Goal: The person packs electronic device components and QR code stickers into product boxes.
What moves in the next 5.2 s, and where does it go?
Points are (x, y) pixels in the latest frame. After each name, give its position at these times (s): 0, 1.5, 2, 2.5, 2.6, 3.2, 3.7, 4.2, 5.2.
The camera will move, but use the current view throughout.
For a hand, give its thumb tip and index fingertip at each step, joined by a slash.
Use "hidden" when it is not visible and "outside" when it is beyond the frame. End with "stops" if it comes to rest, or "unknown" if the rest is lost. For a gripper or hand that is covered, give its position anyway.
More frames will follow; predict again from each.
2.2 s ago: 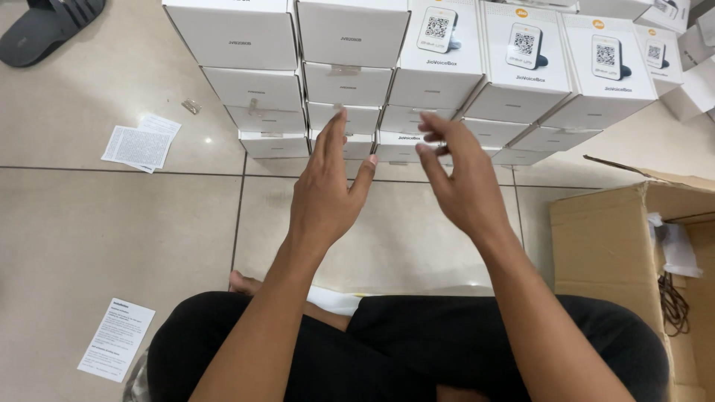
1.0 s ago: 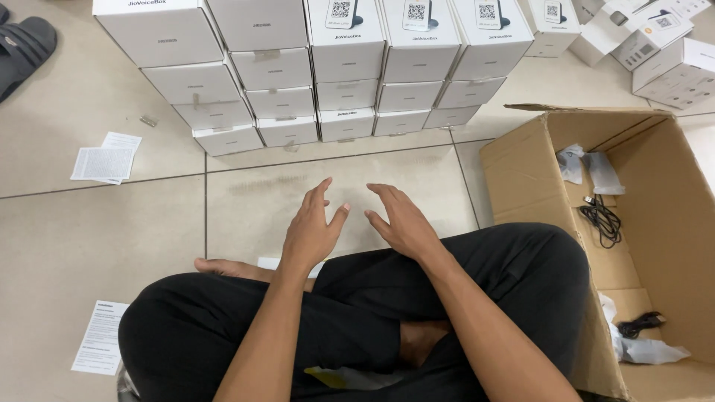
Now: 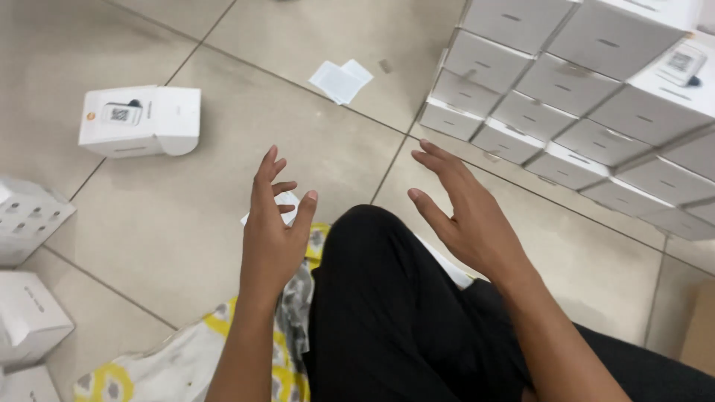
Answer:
white JioVoiceBox product box: (140, 121) (176, 150) (242, 218) (264, 215) (267, 217) (267, 157) (614, 198) (611, 226) (634, 230)
left hand: (314, 195)/(272, 148) (197, 176)/(206, 165) (248, 304)/(266, 283) (264, 238)/(253, 231) (265, 237)/(255, 229) (246, 198)/(232, 170) (551, 214)/(532, 175) (555, 211)/(549, 202) (553, 234)/(548, 209)
right hand: (411, 193)/(414, 152) (291, 226)/(298, 212) (313, 242)/(300, 208) (305, 223)/(311, 198) (301, 223)/(313, 201) (316, 177)/(326, 149) (627, 251)/(644, 222) (610, 254)/(618, 245) (700, 264)/(636, 259)

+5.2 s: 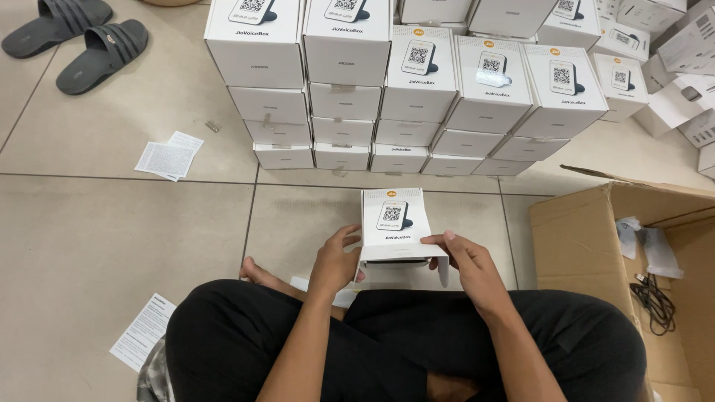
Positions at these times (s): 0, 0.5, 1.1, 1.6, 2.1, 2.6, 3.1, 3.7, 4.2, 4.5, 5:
white JioVoiceBox product box: (395, 227) (404, 228) (405, 229) (406, 236) (409, 239) (409, 239) (409, 236) (407, 230) stops
coiled black USB cable: hidden hidden hidden outside outside outside outside outside outside outside (673, 391)
left hand: (362, 249)/(357, 226) (376, 253)/(366, 233) (380, 264)/(366, 238) (383, 266)/(368, 244) (382, 264)/(370, 244) (386, 265)/(371, 246) (393, 239)/(367, 248) (502, 235)/(500, 255) outside outside outside
right hand: (450, 232)/(421, 244) (473, 216)/(464, 203) (495, 136)/(465, 146) (453, 188)/(473, 170) (431, 239)/(424, 224) (445, 218)/(424, 197) (434, 227)/(434, 200) (548, 252)/(545, 232) outside outside/(698, 378) outside/(681, 385)

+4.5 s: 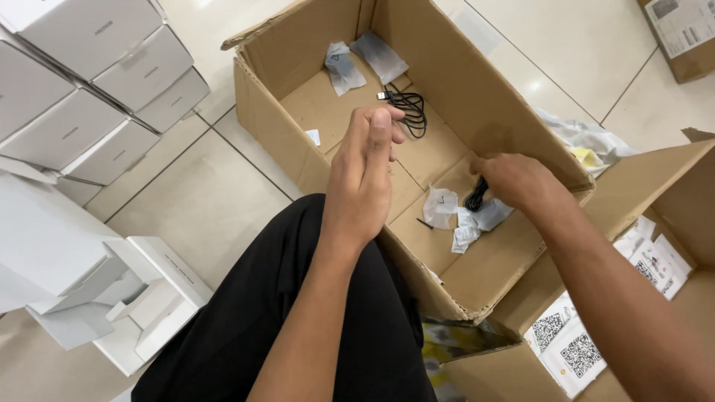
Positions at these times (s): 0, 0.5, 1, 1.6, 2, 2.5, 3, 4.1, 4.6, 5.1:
white JioVoiceBox product box: (125, 299) (125, 299) (125, 299) (125, 299) (125, 299) (125, 299) (125, 299) (125, 299) (125, 299) (139, 316)
coiled black USB cable: (477, 193) (469, 200) (486, 221) (450, 141) (256, 212) (46, 303) (100, 292) (129, 340) (78, 365) (78, 365)
power adapter in translucent wrap: (494, 213) (494, 213) (473, 196) (435, 164) (247, 256) (37, 378) (149, 325) hidden (110, 363) (110, 363)
left hand: (379, 115)/(402, 123) (367, 116)/(393, 119) (369, 116)/(392, 123) (408, 153)/(382, 108) (192, 276)/(187, 234) (15, 398)/(5, 374) (135, 350)/(128, 330) (203, 347)/(183, 341) (150, 362)/(145, 358) (75, 361)/(44, 341)
right hand: (490, 182)/(476, 175) (483, 200)/(473, 187) (505, 223)/(482, 213) (439, 162)/(428, 152) (253, 227)/(248, 226) (41, 294)/(56, 307) (116, 285)/(109, 290) (177, 331)/(155, 330) (118, 342)/(103, 333) (130, 306)/(125, 282)

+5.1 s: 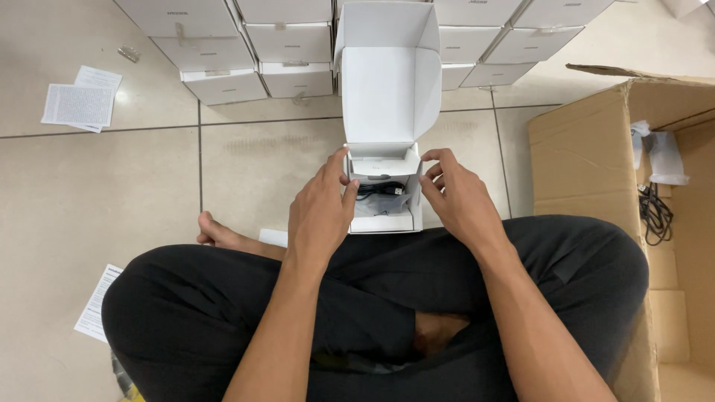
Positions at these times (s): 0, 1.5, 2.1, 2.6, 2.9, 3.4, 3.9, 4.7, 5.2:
left hand: (356, 182)/(343, 150) (359, 227)/(358, 216) (353, 228)/(345, 177) (351, 230)/(343, 179) (356, 233)/(343, 176) (354, 233)/(342, 177) (356, 233)/(343, 174) (354, 228)/(349, 178) (354, 229)/(348, 179)
right hand: (421, 179)/(427, 160) (404, 227)/(408, 209) (395, 226)/(385, 189) (390, 226)/(368, 165) (390, 227)/(365, 162) (389, 212)/(368, 158) (385, 205)/(359, 162) (383, 191)/(373, 174) (387, 193)/(372, 173)

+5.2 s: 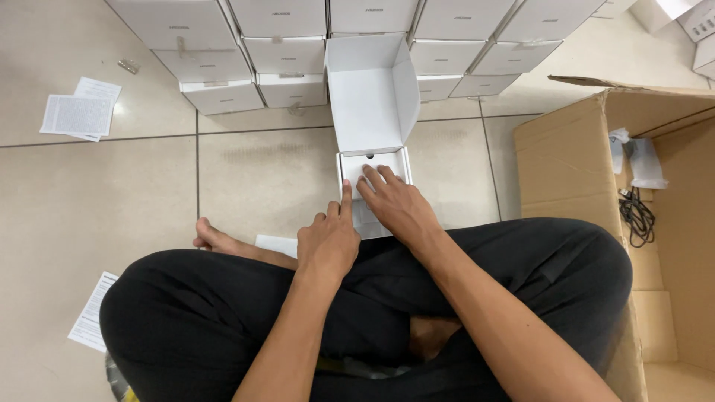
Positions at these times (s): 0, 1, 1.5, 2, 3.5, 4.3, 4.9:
QR code sticker card: hidden hidden outside outside outside (463, 230) (389, 197)
left hand: (349, 231)/(343, 183) (437, 227)/(432, 188) outside outside outside (429, 228)/(420, 210) (384, 222)/(366, 196)
right hand: (380, 196)/(366, 176) (474, 229)/(484, 197) outside outside outside (538, 272)/(522, 263) (423, 208)/(426, 197)

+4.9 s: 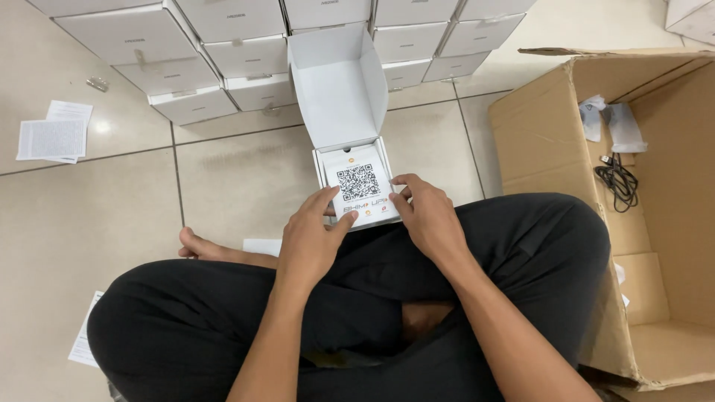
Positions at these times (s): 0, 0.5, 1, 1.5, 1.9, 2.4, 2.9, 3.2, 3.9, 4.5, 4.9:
white JioVoiceBox product box: (353, 179) (353, 179) (353, 179) (357, 178) (360, 178) (368, 184) (368, 181) (360, 171) (358, 171) (360, 163) (364, 156)
left hand: (354, 214)/(335, 189) (357, 217)/(345, 194) (347, 171)/(313, 139) (336, 126)/(308, 108) (292, 123)/(299, 117) (332, 161)/(313, 155) (343, 188)/(311, 190) (341, 193)/(309, 200) (347, 202)/(332, 214) (341, 194)/(327, 186) (328, 168)/(313, 167)
right hand: (393, 195)/(396, 183) (382, 201)/(380, 173) (392, 143)/(399, 117) (391, 94)/(380, 93) (434, 85)/(401, 94) (416, 140)/(400, 146) (414, 164)/(410, 167) (396, 175)/(409, 181) (387, 185)/(398, 205) (388, 179)/(397, 168) (412, 150)/(399, 158)

